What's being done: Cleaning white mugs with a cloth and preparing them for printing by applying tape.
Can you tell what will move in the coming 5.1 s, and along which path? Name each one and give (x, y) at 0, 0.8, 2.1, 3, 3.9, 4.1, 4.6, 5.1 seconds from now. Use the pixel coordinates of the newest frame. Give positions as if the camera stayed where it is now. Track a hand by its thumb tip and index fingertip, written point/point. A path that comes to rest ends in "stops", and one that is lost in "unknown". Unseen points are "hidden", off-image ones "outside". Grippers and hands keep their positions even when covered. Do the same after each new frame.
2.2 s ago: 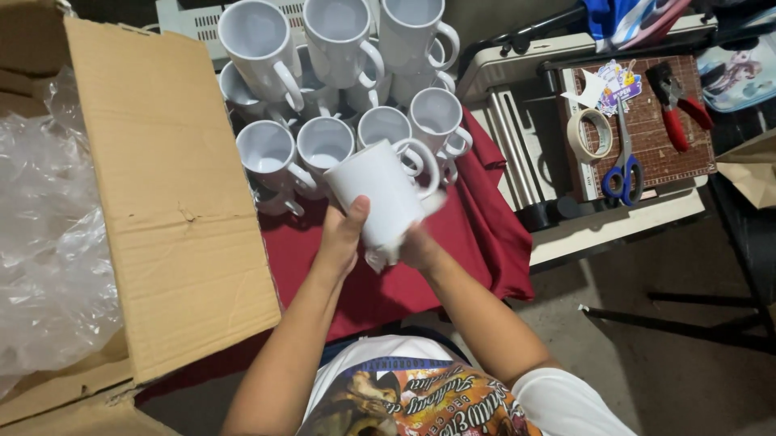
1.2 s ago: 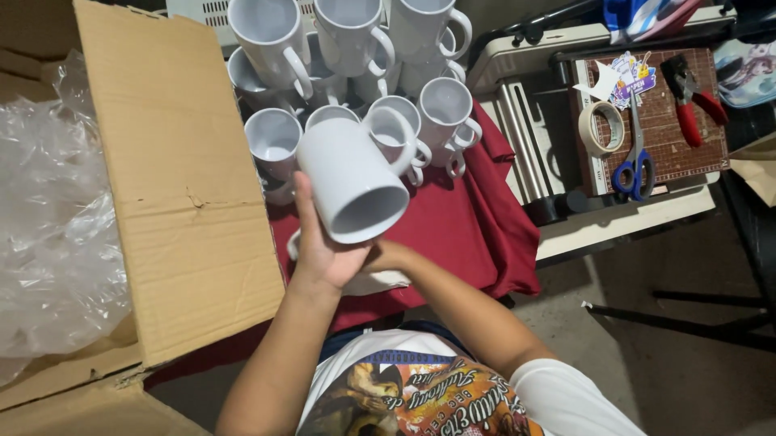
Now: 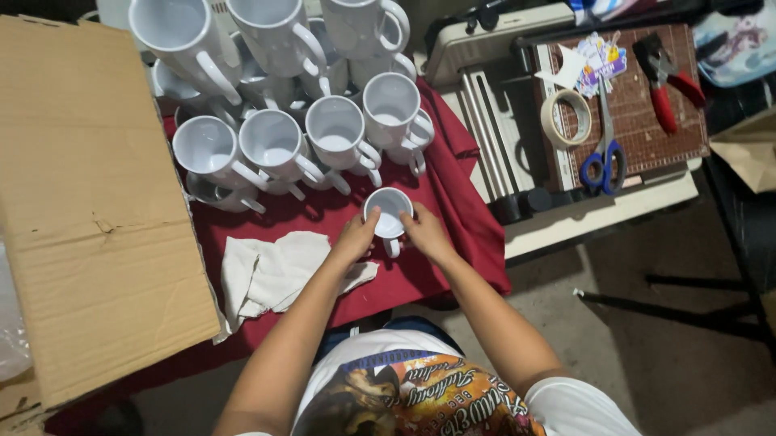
white ceramic mug: (388, 216) (370, 216) (381, 196) stops
roll of masking tape: (565, 117) (565, 117) (565, 117) (565, 117) (570, 95) (539, 83) (381, 79) (390, 106)
left hand: (377, 207)/(377, 222) (366, 221)/(361, 219) outside outside (556, 127)/(559, 119) (545, 124)/(542, 109) (391, 100)/(384, 60) (387, 111)/(384, 83)
right hand: (400, 211)/(401, 206) (385, 210)/(389, 207) (380, 40)/(379, 32) (406, 21)/(402, 17) (605, 123)/(613, 109) (561, 105)/(574, 82) (400, 79)/(404, 71) (390, 86)/(403, 72)

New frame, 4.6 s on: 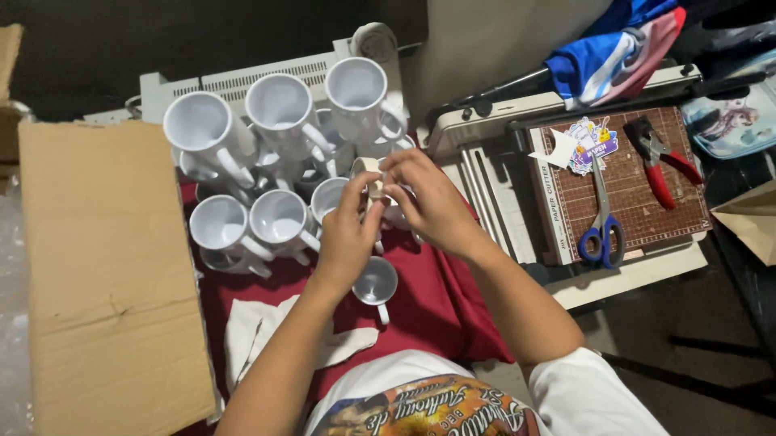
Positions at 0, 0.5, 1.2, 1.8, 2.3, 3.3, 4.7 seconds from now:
roll of masking tape: (370, 188) (379, 210) (376, 215) (364, 218) (357, 231) (359, 233) (327, 243)
blue-handled scissors: (601, 220) (601, 220) (606, 221) (549, 229) (442, 198) (442, 200) (400, 242)
left hand: (380, 204)/(373, 170) (378, 212)/(375, 185) (368, 195)/(368, 175) (358, 201)/(358, 176) (353, 214)/(356, 185) (357, 219)/(360, 190) (336, 248)/(315, 213)
right hand: (387, 190)/(390, 184) (378, 195)/(389, 184) (598, 236)/(612, 230) (559, 257)/(547, 193) (492, 231)/(447, 159) (492, 222)/(446, 166) (390, 244)/(404, 211)

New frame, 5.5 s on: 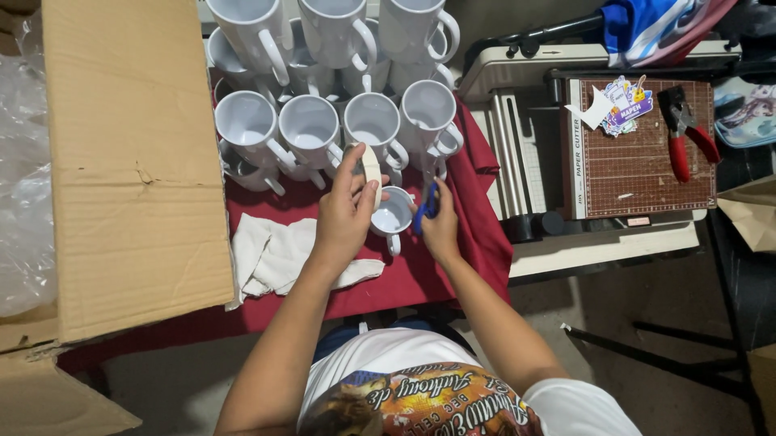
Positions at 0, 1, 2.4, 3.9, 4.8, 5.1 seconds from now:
roll of masking tape: (370, 174) (383, 160) (375, 172) (410, 185) (416, 104) (407, 107)
blue-handled scissors: (428, 196) (413, 153) (472, 171) (494, 175) (591, 161) (604, 174)
left hand: (375, 184)/(361, 144) (384, 182)/(381, 149) (368, 162)/(370, 139) (408, 179)/(415, 155) (430, 142)/(451, 110) (426, 140)/(442, 124)
right hand: (410, 206)/(436, 178) (390, 182)/(414, 128) (492, 236)/(476, 149) (537, 202)/(488, 150) (598, 209)/(601, 156) (601, 204)/(625, 175)

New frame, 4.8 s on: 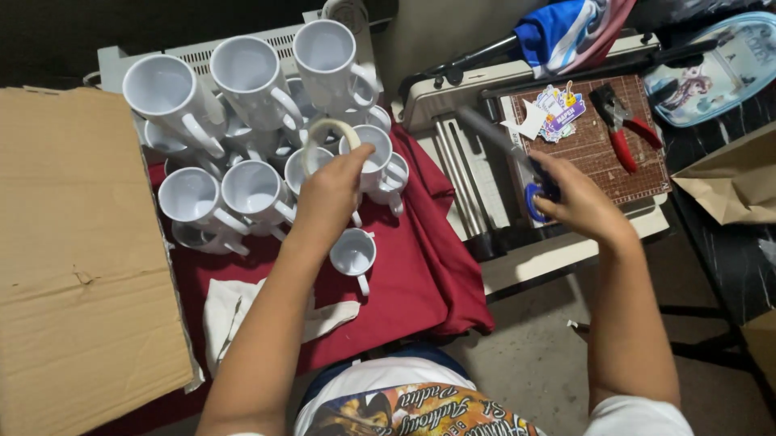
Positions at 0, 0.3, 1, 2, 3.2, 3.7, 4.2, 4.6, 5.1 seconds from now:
blue-handled scissors: (519, 163) (543, 168) stops
cut-out printed transfer paper: (347, 15) (347, 15) (347, 15) (347, 15) (347, 15) (347, 15) (356, 34) (352, 32) outside
left hand: (356, 179)/(367, 147) (360, 174)/(370, 157) (364, 225)/(369, 207) (346, 242)/(344, 228) (355, 246)/(356, 232) outside outside outside outside
right hand: (535, 207)/(526, 158) (547, 197)/(562, 166) (452, 203)/(440, 190) (366, 234)/(372, 232) (410, 207)/(418, 207) (375, 65)/(377, 51) (364, 97)/(357, 83) (374, 92)/(368, 88) outside

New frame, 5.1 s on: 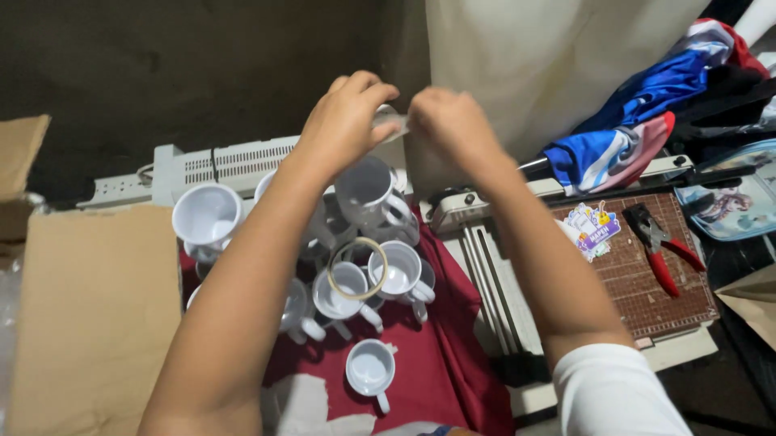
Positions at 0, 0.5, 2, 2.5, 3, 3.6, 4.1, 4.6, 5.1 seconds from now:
white ceramic mug: (370, 368) (370, 368) (379, 358) (369, 364) (376, 373) (405, 369) (402, 357) (393, 357) (387, 340)
cut-out printed transfer paper: (393, 126) (425, 223) (413, 410) (385, 392) (387, 406) (407, 407) (403, 392) (398, 389) (395, 362)
left hand: (391, 125)/(391, 97) (359, 253)/(364, 237) (367, 402)/(342, 415) (352, 408)/(327, 429) (357, 419)/outside (374, 419)/(363, 402) (367, 391)/(362, 369) (374, 402)/(363, 351) (377, 378)/(353, 345)
right hand: (416, 126)/(419, 121) (439, 198)/(440, 190) (400, 403)/(403, 384) (381, 431)/(407, 378) (389, 434)/(404, 338) (419, 427)/(401, 338) (418, 404)/(393, 334) (410, 393)/(391, 329) (385, 375)/(391, 314)

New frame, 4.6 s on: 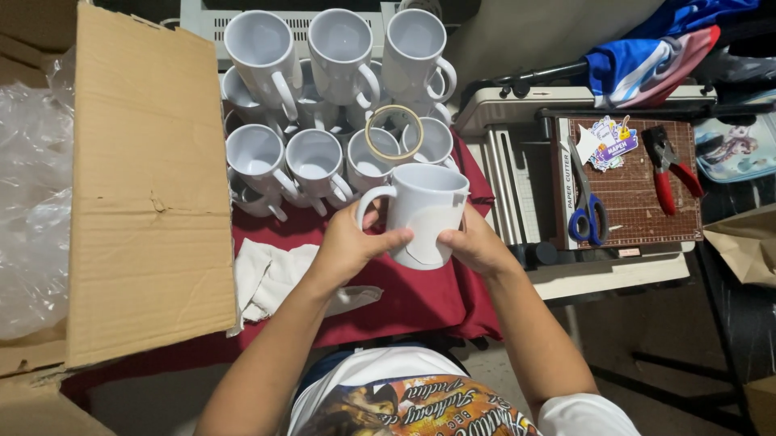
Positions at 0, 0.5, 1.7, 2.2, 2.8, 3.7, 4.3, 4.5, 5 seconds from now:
white ceramic mug: (424, 216) (417, 206) (395, 194) (382, 192) (392, 195) (381, 186) (382, 187) (383, 182) (404, 197)
cut-out printed transfer paper: (430, 235) (426, 219) (401, 223) (395, 221) (367, 185) (402, 214) (402, 217) (406, 208) (429, 216)
left hand: (410, 239)/(400, 202) (409, 229)/(385, 204) (383, 226)/(365, 178) (388, 237)/(339, 172) (399, 240)/(359, 192) (392, 213)/(354, 165) (392, 218)/(356, 167) (393, 219)/(355, 165) (411, 231)/(372, 172)
right hand: (446, 232)/(422, 196) (418, 224)/(424, 184) (461, 200)/(435, 174) (457, 192)/(442, 200) (453, 193)/(449, 198) (420, 210)/(411, 199) (412, 210)/(409, 194) (412, 207)/(418, 185) (467, 176)/(475, 175)

